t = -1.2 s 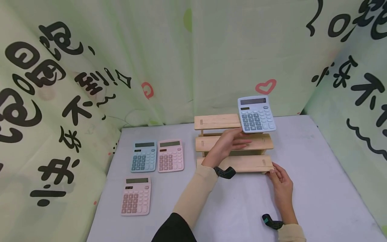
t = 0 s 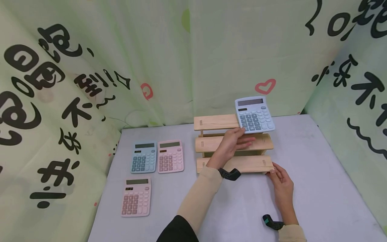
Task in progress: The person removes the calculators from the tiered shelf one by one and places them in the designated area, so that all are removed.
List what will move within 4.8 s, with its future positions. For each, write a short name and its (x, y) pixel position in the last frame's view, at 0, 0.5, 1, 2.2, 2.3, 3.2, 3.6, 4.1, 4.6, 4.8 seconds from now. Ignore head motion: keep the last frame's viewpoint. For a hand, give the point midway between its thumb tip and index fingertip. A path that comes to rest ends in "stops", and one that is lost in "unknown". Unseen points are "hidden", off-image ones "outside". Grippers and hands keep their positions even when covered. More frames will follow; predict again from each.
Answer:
light blue calculator: (255, 115) (250, 118) (249, 119) (245, 124) (245, 125) (244, 135) (239, 139) (235, 144) (230, 152) (227, 154)
left hand: (251, 128) (246, 132) (244, 132) (238, 130) (237, 131) (234, 139) (230, 143) (225, 148) (221, 156) (218, 158)

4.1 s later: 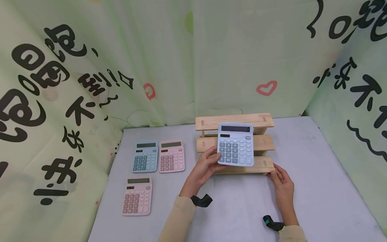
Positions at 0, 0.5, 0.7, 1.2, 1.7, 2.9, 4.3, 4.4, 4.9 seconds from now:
light blue calculator: (236, 145) (231, 152) (228, 154) (214, 166) (200, 182) (179, 193) (173, 196) stops
left hand: (226, 149) (222, 156) (219, 158) (206, 170) (194, 184) (173, 196) (168, 196) (168, 196) (171, 196)

